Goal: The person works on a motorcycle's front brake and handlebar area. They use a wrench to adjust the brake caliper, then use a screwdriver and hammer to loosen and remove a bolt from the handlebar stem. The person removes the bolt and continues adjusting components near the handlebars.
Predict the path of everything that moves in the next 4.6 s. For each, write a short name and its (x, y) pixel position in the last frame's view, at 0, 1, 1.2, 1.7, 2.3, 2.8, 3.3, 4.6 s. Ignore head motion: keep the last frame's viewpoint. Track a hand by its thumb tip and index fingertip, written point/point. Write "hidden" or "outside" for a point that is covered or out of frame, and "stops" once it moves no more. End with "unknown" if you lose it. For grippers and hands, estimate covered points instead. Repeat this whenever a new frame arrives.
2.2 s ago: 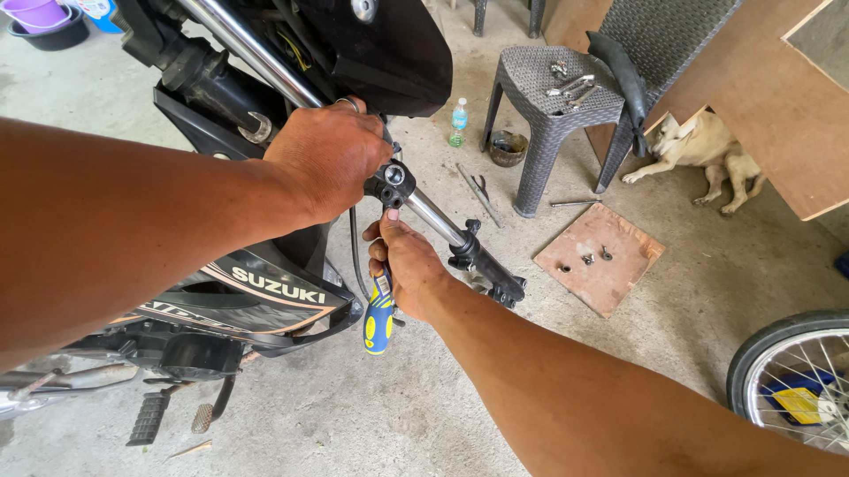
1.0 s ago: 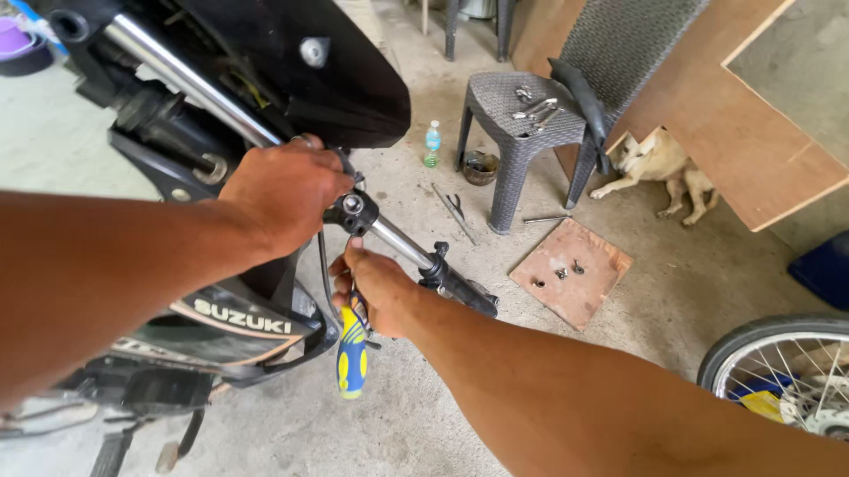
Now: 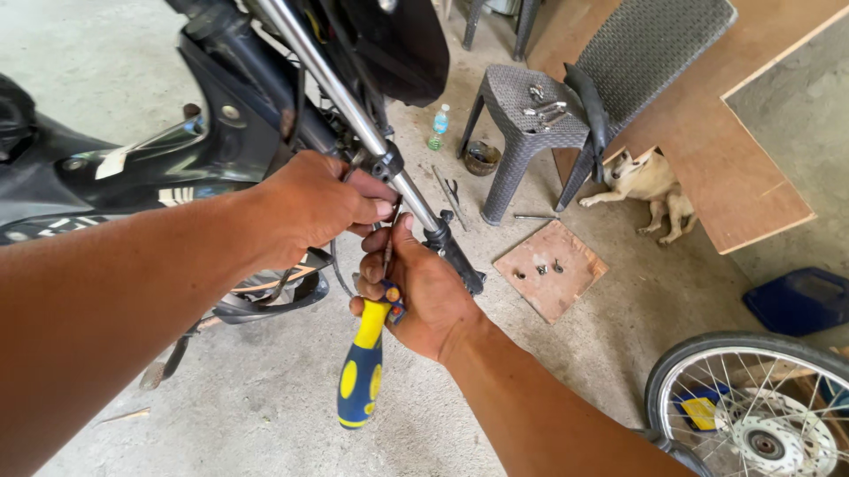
blue and yellow screwdriver: (370, 331) (221, 396) (299, 349) (396, 264) (390, 247) (353, 267) (303, 156) (286, 156)
metal combination wrench: (312, 166) (61, 313) outside outside (64, 177) outside outside hidden
motorcycle handlebar and front fork assembly: (285, 27) (285, 27) (285, 27) (285, 27) (285, 27) (285, 27) outside (391, 8)
left hand: (385, 209)/(388, 203) (114, 214)/(129, 231) (3, 278)/(27, 317) outside (122, 171)/(142, 193) outside outside (328, 9)/(335, 36)
right hand: (407, 214)/(380, 252) (191, 273)/(189, 319) (304, 249)/(294, 275) (427, 201)/(400, 217) (419, 207)/(402, 208) (392, 199)/(367, 215) (348, 71)/(318, 80) (340, 75)/(308, 66)

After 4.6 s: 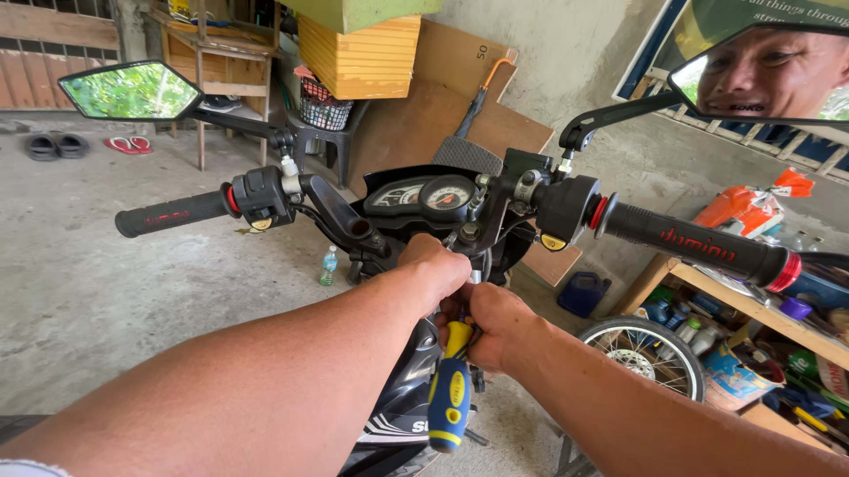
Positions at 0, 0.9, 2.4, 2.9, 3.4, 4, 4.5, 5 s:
blue and yellow screwdriver: (455, 358) (468, 365) (465, 369) (466, 369) (473, 367) (481, 369) (486, 370) (471, 369)
left hand: (462, 260)/(456, 270) (450, 255)/(443, 246) (440, 248)/(436, 242) stops
right hand: (459, 289)/(447, 294) (467, 283)/(452, 303) (442, 289)/(442, 311) (444, 297)/(446, 315) (441, 289)/(445, 315) (444, 289)/(449, 317) (445, 289)/(451, 323) (445, 288)/(448, 315)

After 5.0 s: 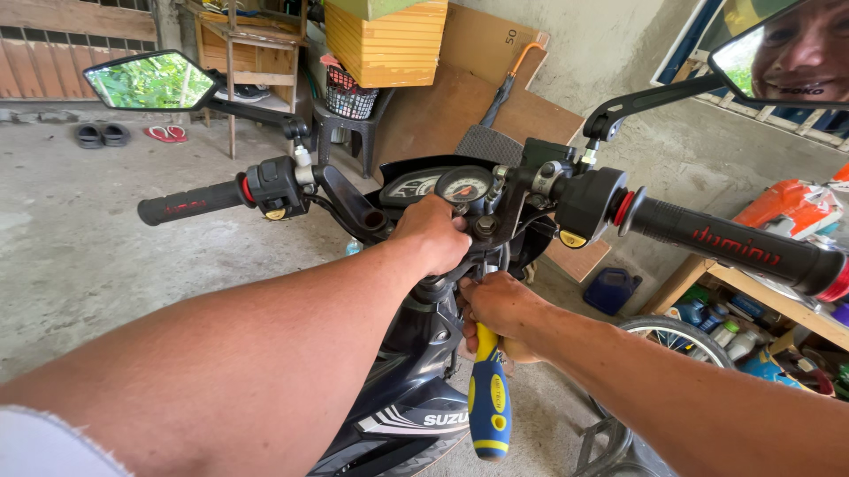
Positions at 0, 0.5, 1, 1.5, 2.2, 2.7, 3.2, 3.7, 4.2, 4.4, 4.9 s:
blue and yellow screwdriver: (487, 363) (482, 367) (480, 367) (529, 406) outside outside outside (641, 470) (612, 390) (600, 377) (586, 368)
metal combination wrench: hidden hidden hidden hidden hidden hidden hidden (425, 210) (448, 230) (467, 257) (580, 327)
motorcycle handlebar and front fork assembly: (454, 219) (451, 217) (454, 216) (456, 210) (458, 225) (458, 222) (446, 221) (451, 228) (471, 238) (479, 240) (479, 240)
left hand: (463, 237)/(456, 234) (462, 232)/(452, 228) (466, 231)/(450, 228) (467, 234)/(453, 229) (466, 225)/(452, 227) (469, 227)/(450, 222) (457, 221)/(444, 221) (451, 233)/(437, 225) (470, 241)/(460, 228) (487, 265)/(483, 266) (617, 344)/(603, 329)
right hand: (462, 278)/(464, 306) (459, 278)/(461, 303) (460, 277)/(458, 304) (504, 333)/(499, 358) (629, 431)/(622, 462) (617, 430)/(603, 456) (632, 433)/(620, 460) (638, 396)/(627, 417) (624, 317)/(599, 338) (617, 301)/(594, 322) (600, 286)/(564, 305)

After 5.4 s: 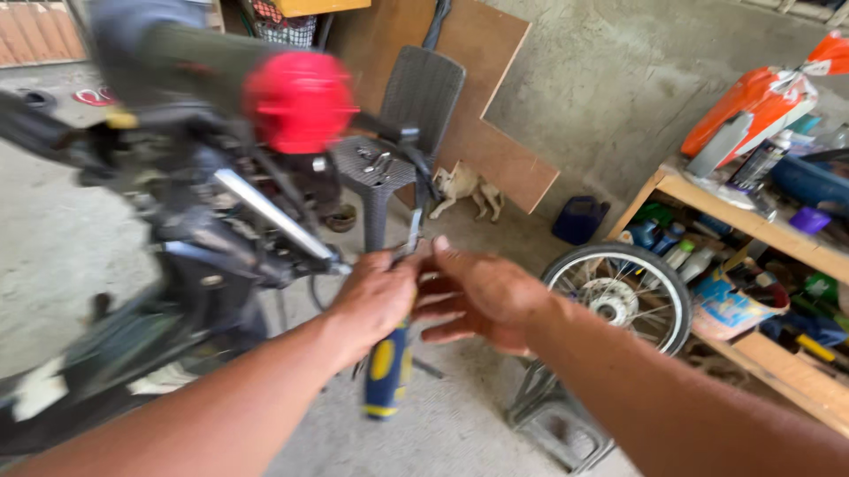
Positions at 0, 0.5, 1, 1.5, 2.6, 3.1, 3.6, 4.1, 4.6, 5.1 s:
blue and yellow screwdriver: (395, 331) (352, 328) (369, 312) (363, 323) (358, 328) (356, 333) (365, 357) (313, 381) (171, 420) (86, 381)
metal combination wrench: (361, 269) (346, 267) (358, 270) (354, 286) (347, 296) (343, 300) (341, 314) (299, 312) (141, 295) outside
claw hammer with dark handle: (422, 366) (422, 366) (422, 366) (422, 366) (371, 312) (377, 313) (432, 314) (431, 292) (474, 217) hidden
left hand: (425, 245)/(448, 264) (380, 266)/(371, 287) (383, 268)/(382, 284) (372, 283)/(373, 296) (367, 290)/(369, 302) (366, 296)/(367, 306) (364, 304)/(366, 321) (336, 306)/(334, 328) (216, 281)/(222, 311) (94, 258)/(115, 270)
right hand: (438, 240)/(407, 275) (453, 273)/(437, 294) (400, 274)/(394, 286) (388, 318)/(392, 319) (377, 336)/(378, 333) (386, 340)/(387, 338) (452, 343)/(452, 336) (451, 334)/(448, 319) (329, 296)/(347, 319) (244, 246)/(259, 292)

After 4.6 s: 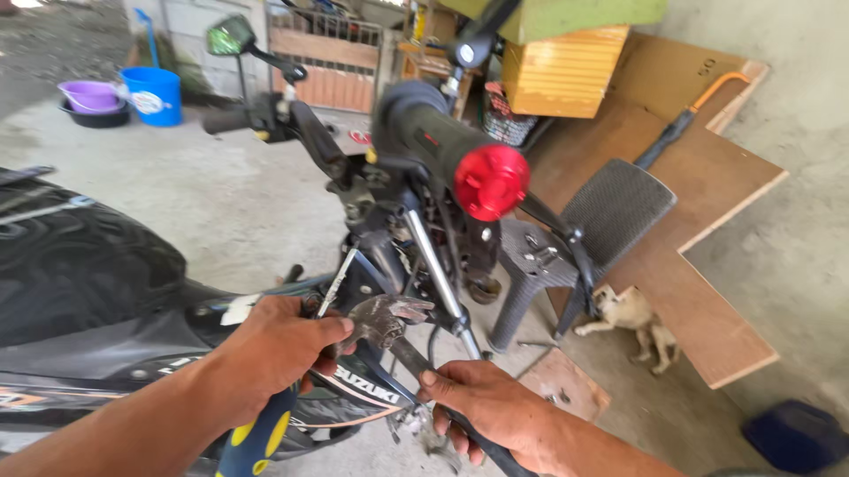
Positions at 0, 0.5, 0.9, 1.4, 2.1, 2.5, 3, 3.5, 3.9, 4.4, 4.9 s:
blue and yellow screwdriver: (276, 404) (253, 348) (253, 265) (322, 227) (390, 219) (396, 223) (398, 231) (399, 242) (400, 252) (403, 248) (399, 262)
metal combination wrench: (309, 307) (253, 262) (244, 190) hidden hidden hidden hidden hidden hidden (419, 190) (419, 209)
claw hammer with dark handle: (444, 395) (407, 448) (170, 260) (198, 165) (244, 163) (251, 179) (299, 156) (305, 166) (293, 190) (296, 176) (251, 182)
motorcycle handlebar and front fork assembly: (385, 186) (385, 186) (385, 186) (396, 167) (423, 184) (416, 196) (420, 197) (417, 201) (413, 205) (419, 203) (420, 214)
left hand: (354, 321)/(346, 345) (297, 275)/(304, 285) (279, 201)/(289, 214) (345, 167)/(355, 180) (420, 165)/(429, 174) (432, 171)/(437, 183) (422, 180)/(432, 192) (427, 187)/(434, 200) (431, 195)/(439, 206) (419, 210)/(434, 216) (431, 229)/(442, 226)
right hand: (426, 377)/(432, 406) (376, 307)/(371, 345) (317, 245)/(321, 270) (349, 208)/(368, 203) (380, 179)/(399, 188) (384, 189)/(405, 198) (382, 133)/(399, 150) (391, 144)/(403, 162) (403, 187)/(409, 212) (401, 187)/(410, 207) (360, 149)/(378, 162)

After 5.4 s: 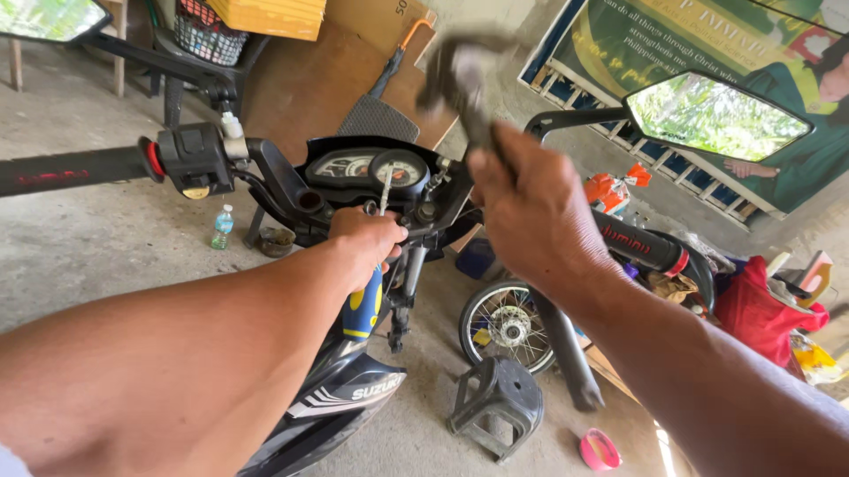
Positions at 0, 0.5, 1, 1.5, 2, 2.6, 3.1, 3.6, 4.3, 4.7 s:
metal combination wrench: (370, 209) (368, 210) (369, 218) (369, 221) (373, 215) (370, 188) (386, 199) (380, 197) (393, 206) (392, 211)
claw hammer with dark handle: (524, 232) (516, 291) (514, 310) (509, 305) (526, 277) (530, 284) (518, 299) (518, 306) (538, 192) (526, 309)
left hand: (400, 236)/(397, 226) (400, 233)/(395, 222) (398, 237)/(396, 228) (402, 236)/(398, 227) (405, 237)/(400, 226) (382, 207)/(378, 208) (389, 220)/(381, 227) (387, 216)/(395, 217) (393, 228)/(400, 225) (393, 235)/(396, 236)
right hand: (472, 163)/(476, 182) (466, 210)/(468, 236) (459, 232)/(459, 254) (434, 191)/(433, 205) (466, 196)/(467, 216) (477, 211)/(485, 232) (462, 222)/(465, 247) (464, 227)/(467, 255) (492, 114)/(499, 148) (468, 234)/(472, 249)

